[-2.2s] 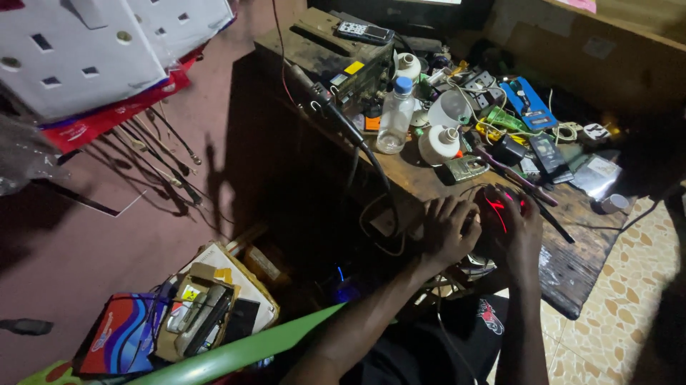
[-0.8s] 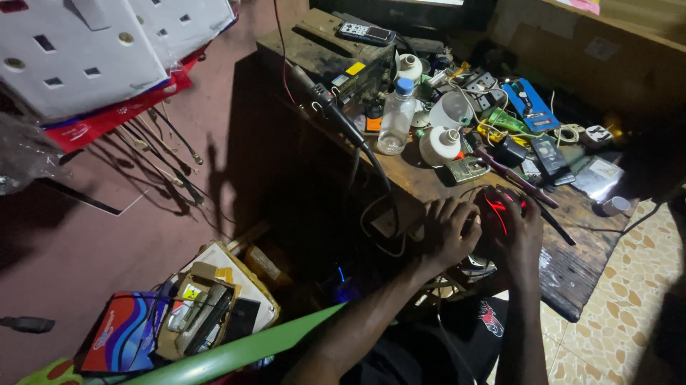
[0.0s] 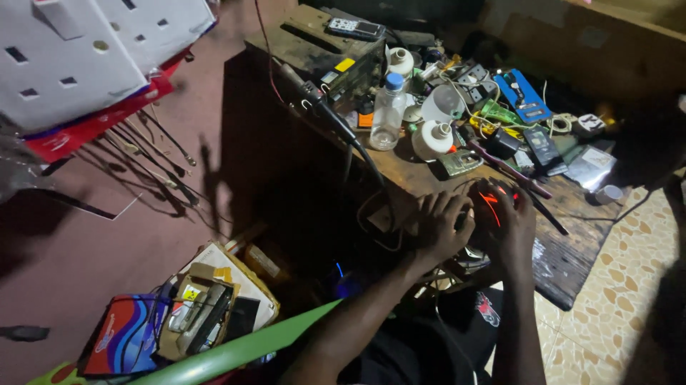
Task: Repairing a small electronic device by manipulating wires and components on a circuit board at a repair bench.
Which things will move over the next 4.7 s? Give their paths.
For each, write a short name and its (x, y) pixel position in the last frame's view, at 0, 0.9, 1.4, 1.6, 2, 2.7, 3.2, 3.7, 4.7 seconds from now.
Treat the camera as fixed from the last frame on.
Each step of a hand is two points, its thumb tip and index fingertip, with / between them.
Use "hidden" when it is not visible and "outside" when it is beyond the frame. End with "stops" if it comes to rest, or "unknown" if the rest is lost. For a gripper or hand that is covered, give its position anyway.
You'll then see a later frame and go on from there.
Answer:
right hand: (480, 215)/(492, 187) (478, 211)/(490, 189) (479, 215)/(493, 188) (479, 208)/(491, 185) (482, 206)/(494, 183) (488, 212)/(501, 188) (487, 207)/(497, 181) (481, 204)/(499, 175) (478, 216)/(493, 183)

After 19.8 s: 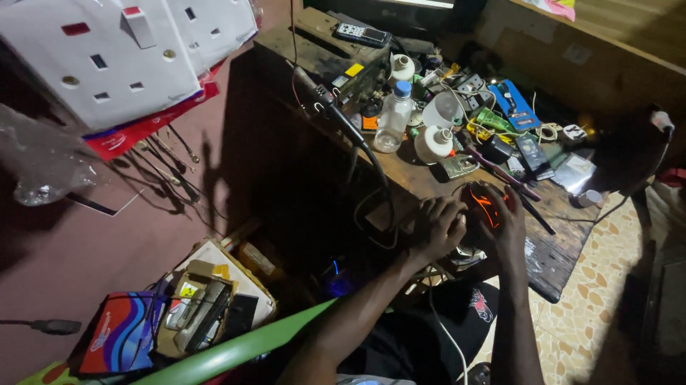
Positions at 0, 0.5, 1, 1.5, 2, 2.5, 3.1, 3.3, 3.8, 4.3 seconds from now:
left hand: (464, 218)/(468, 209) (465, 219)/(469, 210) (467, 219)/(469, 210) (466, 220)/(469, 210) (466, 218)/(469, 210) (468, 211)/(469, 204) (471, 212)/(473, 205) (474, 213)/(474, 203) (469, 214)/(471, 200) (447, 193)/(452, 185)

